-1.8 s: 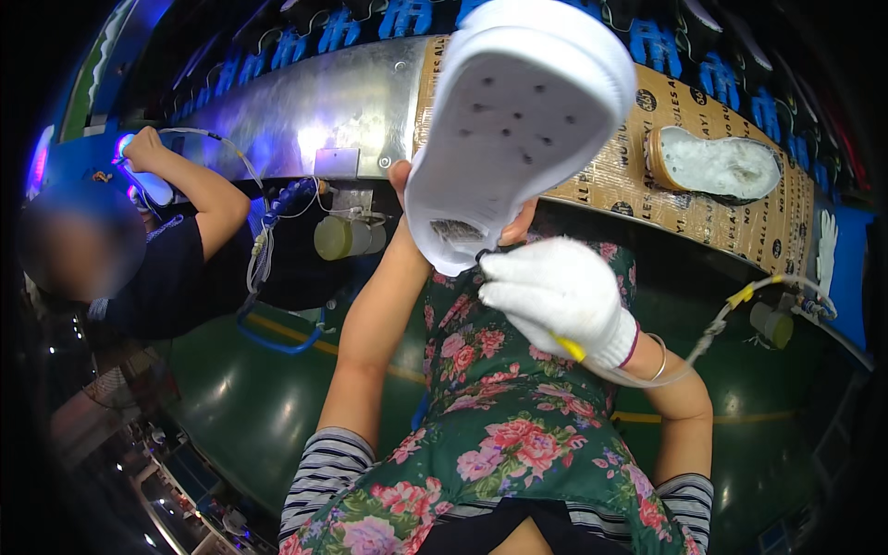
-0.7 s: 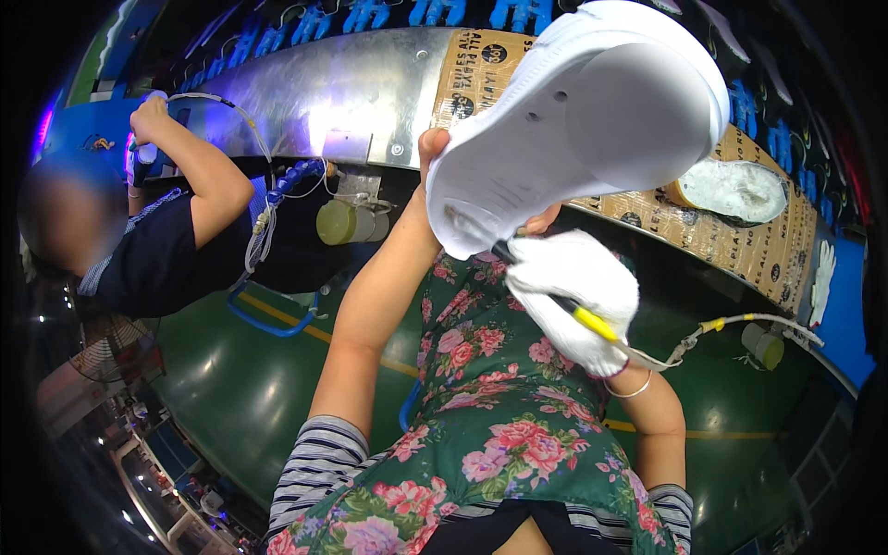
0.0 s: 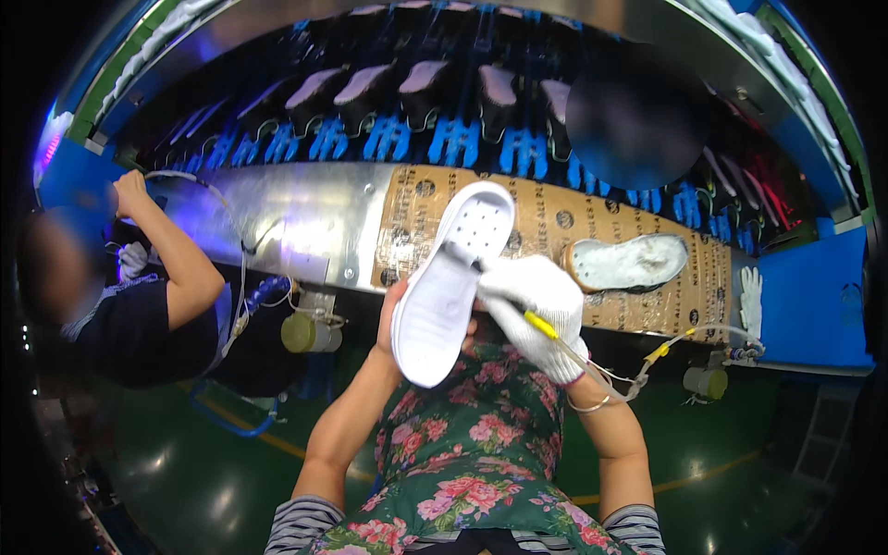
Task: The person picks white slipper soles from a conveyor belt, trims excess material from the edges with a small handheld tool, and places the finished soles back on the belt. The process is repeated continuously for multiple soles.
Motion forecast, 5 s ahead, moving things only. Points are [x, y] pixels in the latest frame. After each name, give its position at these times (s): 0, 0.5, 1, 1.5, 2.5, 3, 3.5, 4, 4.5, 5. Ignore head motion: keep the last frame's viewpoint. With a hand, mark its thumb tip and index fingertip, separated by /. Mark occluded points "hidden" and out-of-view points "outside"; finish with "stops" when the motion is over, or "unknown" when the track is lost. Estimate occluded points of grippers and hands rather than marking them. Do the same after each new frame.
glue brush with yellow and black handle: [511, 301] [577, 325] [531, 315] [516, 311] [501, 308] [453, 331] [423, 331] [415, 361] [419, 353] [425, 389]
white slipper sole: [451, 284] [416, 202] outside outside outside hidden hidden hidden hidden hidden
white slipper sole: hidden outside outside outside [379, 325] [424, 345] [425, 327] [406, 333] [385, 318] [357, 296]
left hand: [398, 275]/[466, 272] [297, 275]/[448, 194] outside outside [326, 243]/[330, 235] [371, 327]/[440, 317] [370, 321]/[433, 293] [356, 326]/[412, 290] [322, 311]/[403, 286] [297, 301]/[385, 270]
right hand: [489, 297]/[485, 280] [568, 334]/[572, 320] [519, 318]/[519, 306] [506, 315]/[505, 302] [491, 322]/[492, 307] [436, 336]/[433, 328] [419, 340]/[396, 319] [409, 377]/[392, 361] [410, 361]/[395, 349] [411, 394]/[396, 385]

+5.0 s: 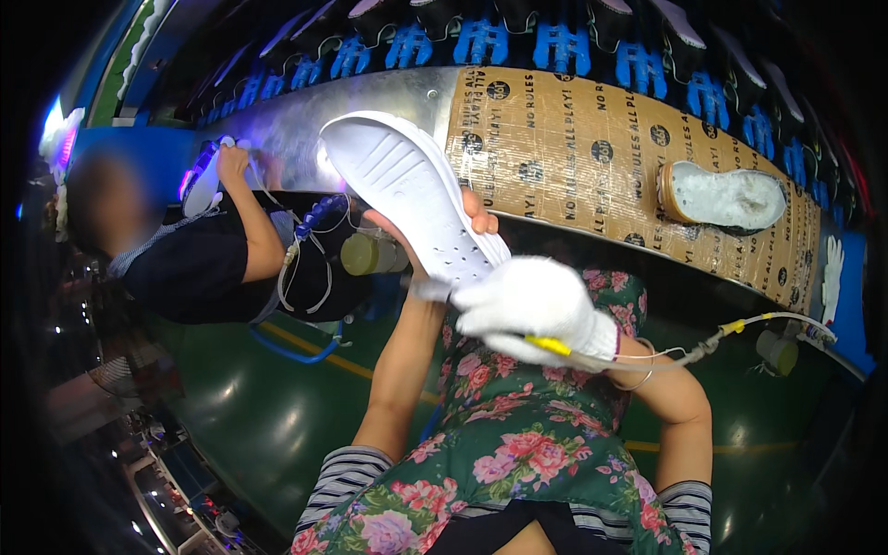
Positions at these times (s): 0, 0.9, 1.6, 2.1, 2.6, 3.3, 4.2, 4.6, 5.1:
glue brush with yellow and black handle: [499, 323] [490, 331] [499, 317] [557, 222] [549, 230] [517, 260] [495, 273] [507, 297] [513, 318]
white slipper sole: [423, 212] [470, 183] [528, 217] [442, 139] [485, 240] [504, 226] [458, 177] [443, 171] [469, 145]
left hand: [355, 221]/[456, 182] [383, 172]/[515, 176] [520, 182]/[536, 203] [418, 128]/[448, 99] [435, 274]/[506, 227] [458, 247]/[515, 220] [407, 206]/[491, 160] [389, 199]/[468, 146] [383, 183]/[511, 156]
right hand: [483, 327]/[467, 318] [484, 342]/[464, 329] [496, 325]/[474, 319] [553, 227]/[552, 208] [529, 241]/[528, 223] [501, 271]/[481, 247] [487, 280]/[470, 261] [498, 311]/[483, 298] [508, 330]/[487, 325]

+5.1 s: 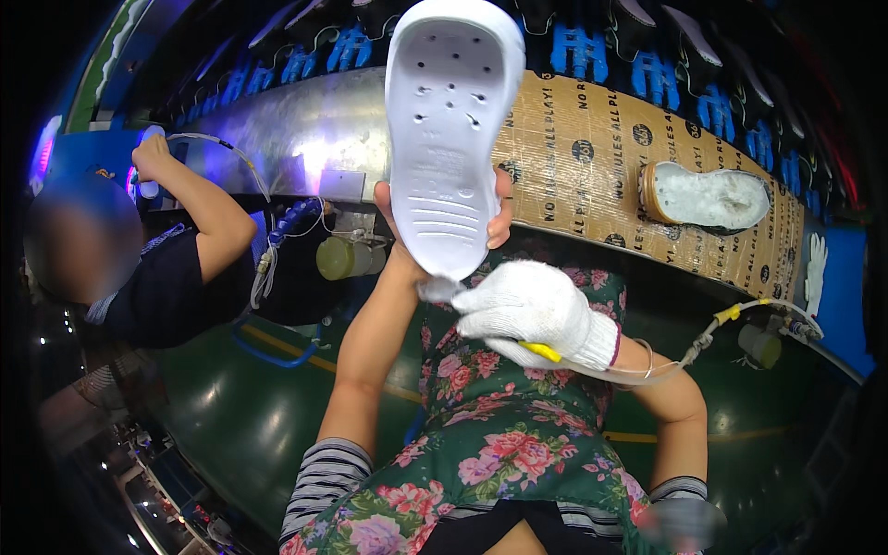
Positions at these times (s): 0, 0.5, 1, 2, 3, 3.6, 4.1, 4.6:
glue brush with yellow and black handle: [493, 322] [494, 347] [503, 306] [590, 166] [601, 229] [584, 233] [564, 225] [607, 206]
white slipper sole: [445, 146] [531, 166] [526, 152] [502, 192] hidden hidden hidden hidden
left hand: [357, 186]/[489, 157] [401, 160]/[533, 174] [371, 162]/[525, 171] [436, 188]/[525, 183] unknown
right hand: [487, 334]/[466, 330] [487, 360]/[470, 352] [487, 318]/[480, 307] [572, 159]/[566, 141] [591, 231]/[589, 216] [573, 233]/[572, 221] [551, 227]/[549, 214] [595, 207]/[595, 192]

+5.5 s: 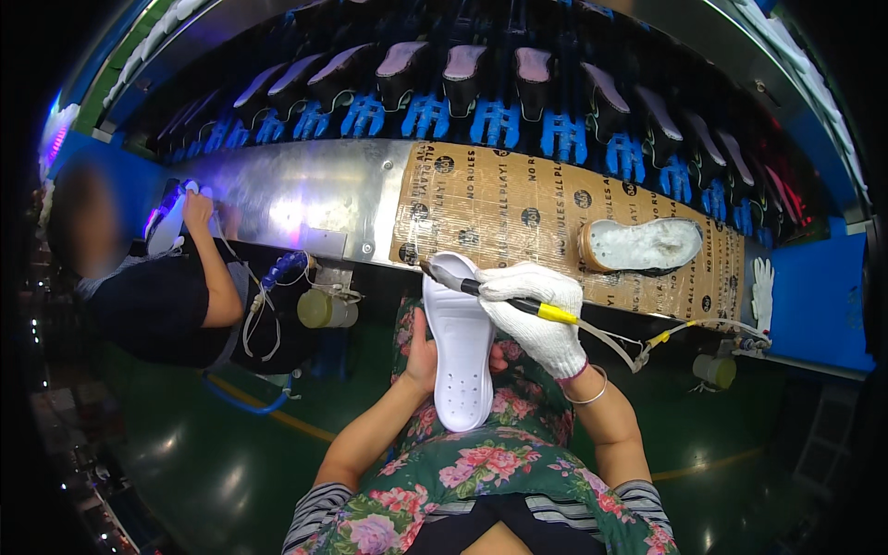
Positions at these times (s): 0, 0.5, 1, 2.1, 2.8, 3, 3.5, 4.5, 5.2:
glue brush with yellow and black handle: [505, 296] [467, 299] [483, 310] [458, 335] [443, 369] [452, 346] [507, 280] [457, 329] [450, 341]
white slipper sole: [461, 341] [466, 307] [435, 297] [379, 255] [442, 252] [465, 260] [395, 256] [451, 294] [402, 252]
left hand: [409, 305]/[488, 313] [410, 285]/[467, 261] [376, 280]/[431, 246] [316, 260]/[396, 211] [386, 231]/[474, 246] [425, 232]/[477, 248] [346, 242]/[382, 212] [416, 312]/[459, 283] [362, 282]/[433, 241]
right hand: [487, 306]/[486, 292] [456, 310]/[443, 291] [462, 317]/[451, 300] [445, 353]/[430, 345] [443, 380]/[426, 367] [445, 360]/[432, 353] [496, 279]/[493, 264] [450, 327]/[435, 309] [440, 341]/[431, 329]

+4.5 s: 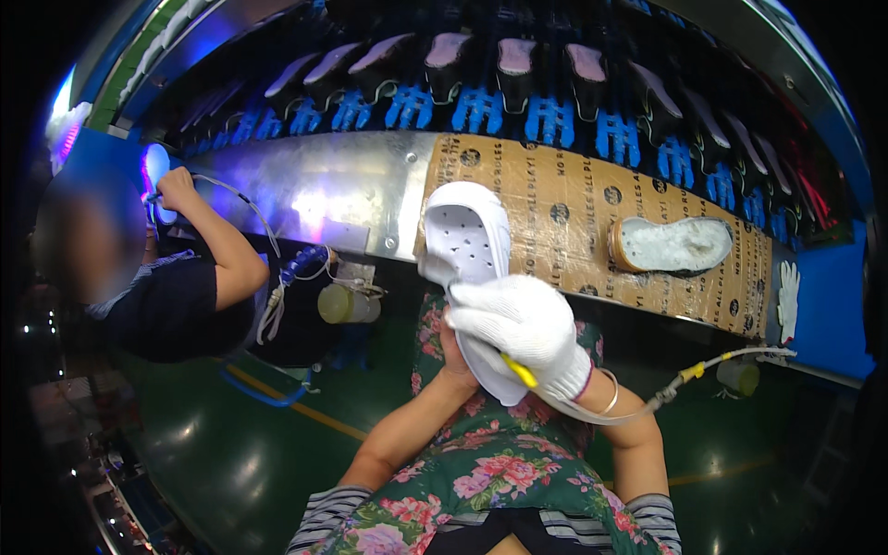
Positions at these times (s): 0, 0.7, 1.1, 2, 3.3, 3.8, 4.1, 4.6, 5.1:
glue brush with yellow and black handle: [483, 330] [474, 342] [485, 336] [485, 371] [488, 358] [549, 254] [502, 322] [501, 321] [585, 312]
white slipper sole: [476, 291] [428, 247] [422, 236] [500, 210] [487, 203] [483, 247] [476, 242] [481, 209] [507, 20]
left hand: [440, 309]/[485, 280] [384, 278]/[459, 236] [375, 262]/[450, 221] [392, 218]/[510, 216] [393, 215]/[503, 211] [424, 240]/[501, 235] [423, 236]/[495, 232] [393, 211]/[503, 215] [295, 46]/outside
right hand: [475, 328]/[460, 309] [464, 341]/[455, 329] [470, 347]/[458, 341] [477, 380]/[467, 369] [474, 362]/[467, 353] [531, 254]/[527, 242] [496, 313]/[485, 304] [477, 342]/[475, 333] [573, 321]/[574, 308]

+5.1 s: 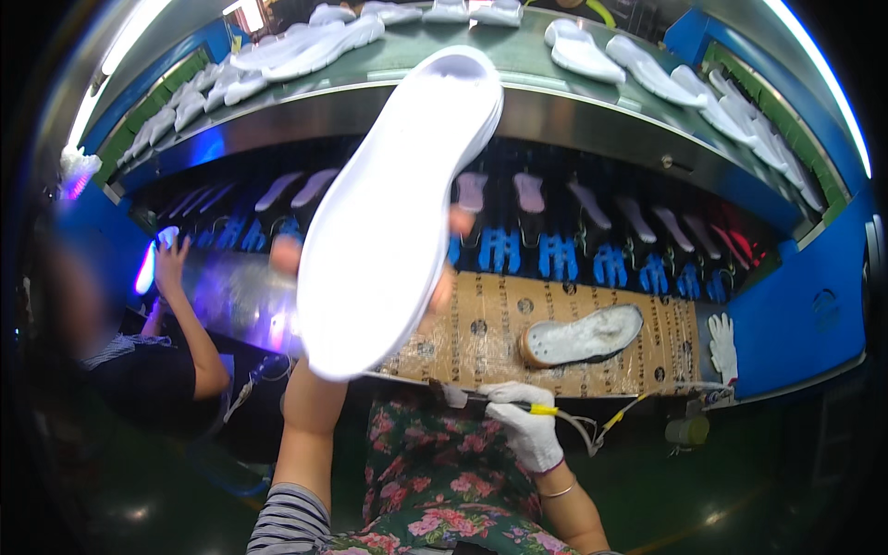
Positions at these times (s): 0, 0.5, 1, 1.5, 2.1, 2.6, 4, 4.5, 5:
glue brush with yellow and black handle: [497, 402] [485, 395] [480, 397] [475, 387] [440, 392] [411, 405] [396, 422] [387, 458] [399, 436]
white slipper sole: [395, 208] [485, 29] [491, 21] [511, 36] [511, 36] hidden hidden hidden hidden
white slipper sole: [326, 49] [326, 49] [326, 49] [314, 62] [407, 430] [396, 409] [360, 398] [327, 372] [330, 358]
left hand: [274, 222]/[434, 164] [496, 56]/outside [514, 50]/outside [265, 111]/[260, 97] [373, 372]/[382, 364] [343, 398]/[408, 386] [305, 396]/[373, 370] [283, 385]/[356, 361] [281, 359]/[355, 332]
right hand: [487, 411]/[486, 400] [476, 399]/[472, 387] [465, 402]/[462, 391] [463, 390]/[462, 380] [436, 403]/[435, 390] [405, 414]/[401, 405] [387, 442]/[373, 430] [385, 459]/[366, 451] [390, 450]/[376, 441]

